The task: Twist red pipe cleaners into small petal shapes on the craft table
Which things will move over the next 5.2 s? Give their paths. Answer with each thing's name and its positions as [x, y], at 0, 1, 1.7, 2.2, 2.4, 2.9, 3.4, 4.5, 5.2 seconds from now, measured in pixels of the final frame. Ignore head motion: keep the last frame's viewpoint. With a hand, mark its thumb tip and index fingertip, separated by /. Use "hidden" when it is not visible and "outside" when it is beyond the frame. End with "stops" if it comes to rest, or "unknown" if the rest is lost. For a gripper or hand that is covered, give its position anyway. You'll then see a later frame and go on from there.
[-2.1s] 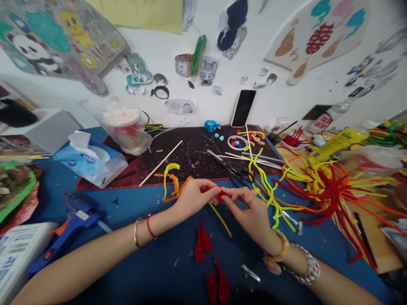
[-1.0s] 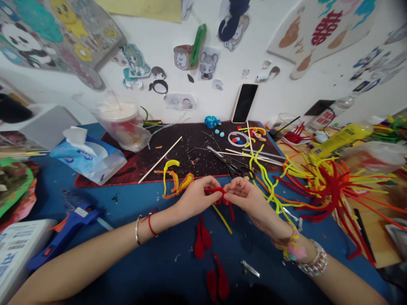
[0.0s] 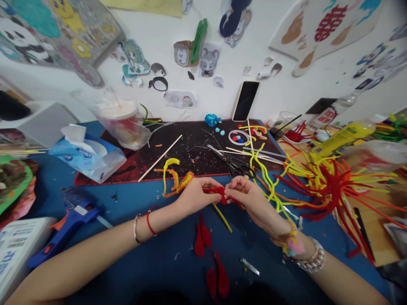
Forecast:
red pipe cleaner petal piece: [221, 194] [220, 194] [218, 192] [217, 189] [219, 192] [222, 193] [226, 195] [227, 198] [227, 200]
left hand: [223, 197]/[225, 191] [225, 198]/[227, 192] [220, 196]/[225, 190] [221, 188]/[222, 183] [223, 194]/[223, 187] [222, 183]/[225, 194] [224, 193]/[224, 194] [226, 192]/[225, 194] [227, 191]/[224, 201]
right hand: [227, 191]/[234, 188] [225, 193]/[232, 191] [225, 190]/[225, 190] [226, 189]/[222, 188] [226, 189]/[222, 189] [228, 186]/[226, 188] stops

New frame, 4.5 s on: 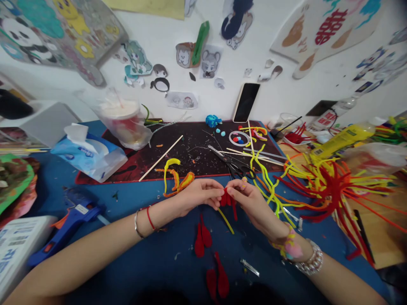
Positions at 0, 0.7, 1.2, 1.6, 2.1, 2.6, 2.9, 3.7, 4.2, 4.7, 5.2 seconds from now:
red pipe cleaner petal piece: [227, 198] [227, 200] [228, 198] [228, 196] [223, 194] [221, 202] [222, 195] [220, 193] [221, 194] [221, 196] [222, 191]
left hand: [226, 192]/[225, 194] [228, 192]/[224, 201] [233, 197]/[231, 208] [233, 196]/[236, 203] [227, 189]/[227, 199] [225, 191]/[222, 203] [221, 190]/[223, 201] [220, 190]/[222, 197] [222, 192]/[219, 204] [225, 192]/[222, 204] [226, 195]/[226, 204]

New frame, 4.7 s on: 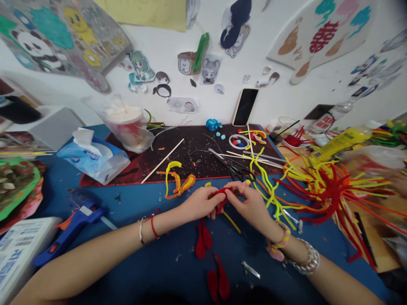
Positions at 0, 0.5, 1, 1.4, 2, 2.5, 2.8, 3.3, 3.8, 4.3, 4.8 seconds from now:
left hand: [225, 194]/[223, 205] [227, 196]/[226, 205] [225, 192]/[224, 196] [227, 198]/[222, 197] [223, 191]/[223, 193] [217, 200]/[220, 201] [221, 198]/[223, 200] [225, 193]/[224, 205] [230, 199]/[225, 210] [228, 195]/[225, 196] [227, 195]/[225, 201]
right hand: [228, 193]/[225, 191] [230, 187]/[224, 189] [229, 190]/[223, 188] [229, 191]/[224, 187] [228, 192]/[225, 188] [227, 193]/[230, 192] [233, 188]/[241, 188] [231, 190]/[236, 190] [229, 192]/[235, 194] [228, 194]/[231, 191] [230, 193]/[233, 189]

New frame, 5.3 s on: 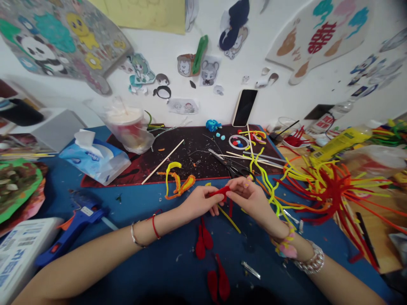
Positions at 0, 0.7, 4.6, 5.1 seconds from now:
red pipe cleaner petal piece: [223, 193] [223, 193] [222, 202] [222, 197]
right hand: [229, 193]/[232, 190] [227, 194]/[229, 188] [277, 168]/[275, 172] [225, 201]/[222, 196]

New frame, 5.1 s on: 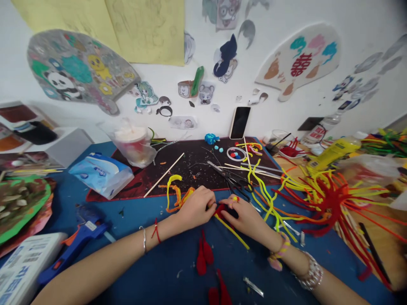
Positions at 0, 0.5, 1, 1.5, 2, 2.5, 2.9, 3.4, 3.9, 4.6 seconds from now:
red pipe cleaner petal piece: [222, 209] [226, 213] [227, 209] [230, 212] [229, 213] [229, 215] [225, 212] stops
left hand: [214, 204]/[210, 208] [226, 206]/[221, 205] [223, 199]/[219, 206] [219, 195]/[216, 209] [227, 208]/[225, 209] [230, 207]/[232, 220] [232, 212]/[233, 220] [234, 217]/[232, 228] stops
right hand: [225, 213]/[222, 208] [227, 207]/[223, 201] [231, 206]/[228, 201] [231, 205]/[228, 204] [230, 206]/[228, 203] [230, 207]/[230, 204] [230, 206]/[230, 204] [231, 206]/[230, 204] [230, 207]/[228, 213] [230, 208]/[225, 208]

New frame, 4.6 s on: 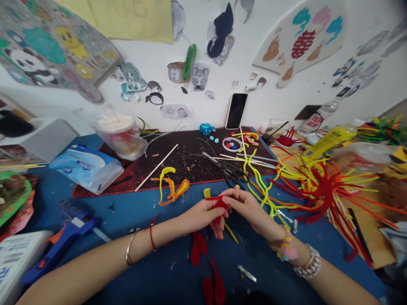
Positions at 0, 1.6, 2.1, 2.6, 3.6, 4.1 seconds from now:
right hand: [224, 199]/[219, 199] outside unknown

